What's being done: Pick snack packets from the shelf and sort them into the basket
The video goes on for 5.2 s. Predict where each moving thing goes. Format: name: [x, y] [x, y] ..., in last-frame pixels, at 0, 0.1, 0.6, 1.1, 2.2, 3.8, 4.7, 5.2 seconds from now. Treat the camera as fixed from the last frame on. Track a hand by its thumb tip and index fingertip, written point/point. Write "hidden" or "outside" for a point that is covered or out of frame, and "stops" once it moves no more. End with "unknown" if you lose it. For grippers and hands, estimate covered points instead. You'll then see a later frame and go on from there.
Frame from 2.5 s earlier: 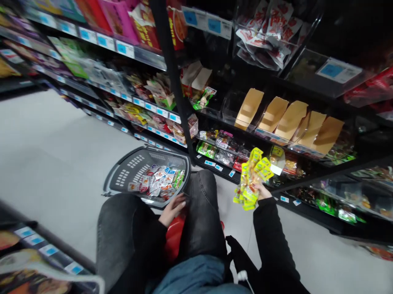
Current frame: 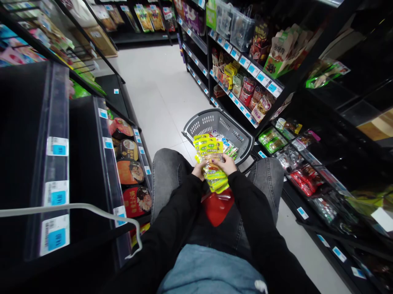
yellow snack packet: hidden hidden hidden hidden hidden hidden [235, 147] [246, 155]
right hand: [212, 161]/[215, 158] [212, 161]/[215, 158] [234, 153]/[235, 152] [230, 151]/[230, 152] [220, 153]/[226, 151] unknown

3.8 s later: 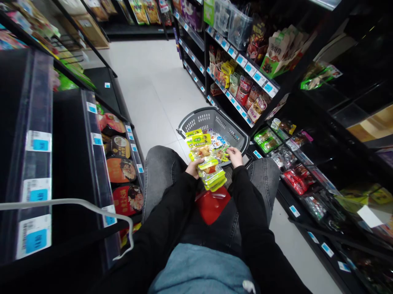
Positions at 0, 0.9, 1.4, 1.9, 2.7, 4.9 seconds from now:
yellow snack packet: hidden [230, 146] [241, 154] [240, 154] [223, 154] hidden

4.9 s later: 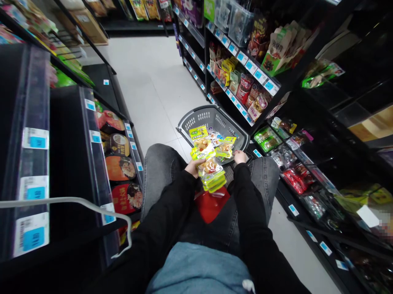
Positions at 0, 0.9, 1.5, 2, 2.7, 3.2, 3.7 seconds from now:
bunch of yellow snack packets: [208, 163] [211, 175] [211, 172] [209, 166] [209, 167] [209, 170] [210, 166]
yellow snack packet: hidden [223, 144] [243, 150] [234, 148] [223, 147] hidden hidden
yellow snack packet: hidden hidden hidden hidden hidden [220, 151] [240, 153]
left hand: [206, 161]/[209, 155] [213, 168]/[215, 159] [211, 165]/[214, 157] [207, 160]/[208, 154] stops

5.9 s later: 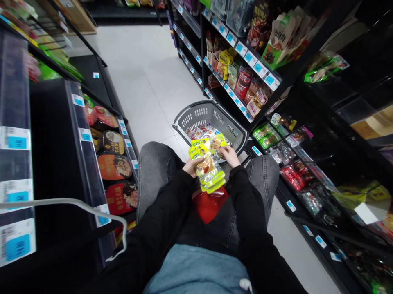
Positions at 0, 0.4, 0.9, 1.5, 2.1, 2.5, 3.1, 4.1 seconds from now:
yellow snack packet: hidden hidden [210, 158] [242, 149] [237, 144] [228, 143] hidden hidden
right hand: [218, 149]/[219, 151] [207, 160]/[214, 158] [215, 152]/[218, 153] [231, 143]/[228, 148] [235, 142]/[232, 147] [232, 147]/[232, 145] [207, 159]/[213, 155] [225, 142]/[225, 147]

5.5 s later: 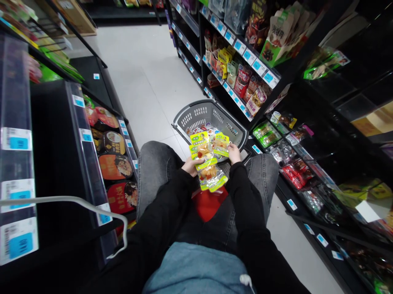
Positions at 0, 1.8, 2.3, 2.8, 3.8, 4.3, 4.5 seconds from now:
yellow snack packet: hidden [243, 142] [226, 140] hidden hidden hidden hidden
yellow snack packet: hidden hidden hidden hidden [218, 147] [243, 144] [241, 144]
left hand: [206, 161]/[207, 152] [206, 160]/[207, 153] [206, 161]/[207, 153] [206, 160]/[206, 152] [198, 152]/[199, 148] stops

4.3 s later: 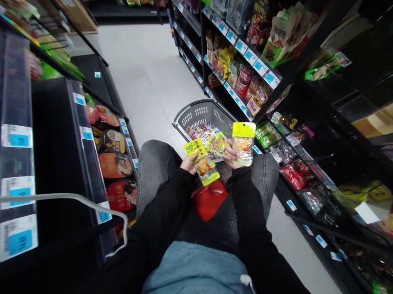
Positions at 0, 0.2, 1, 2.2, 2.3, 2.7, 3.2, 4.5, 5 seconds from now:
bunch of yellow snack packets: [202, 162] [202, 162] [202, 162] [195, 156] [195, 155] hidden hidden hidden hidden
yellow snack packet: [243, 144] [242, 144] [225, 142] hidden hidden hidden hidden hidden hidden
yellow snack packet: hidden hidden hidden [207, 159] [208, 156] [238, 145] [244, 145] [223, 145] hidden
yellow snack packet: hidden hidden hidden hidden hidden [200, 158] [201, 158] [202, 157] [232, 149]
right hand: [232, 141]/[231, 145] [231, 140]/[231, 146] [231, 148]/[228, 147] [210, 154]/[209, 154] [213, 152]/[212, 152] [236, 140]/[230, 150] [238, 138]/[234, 149] [206, 153]/[207, 155] [227, 142]/[225, 150]

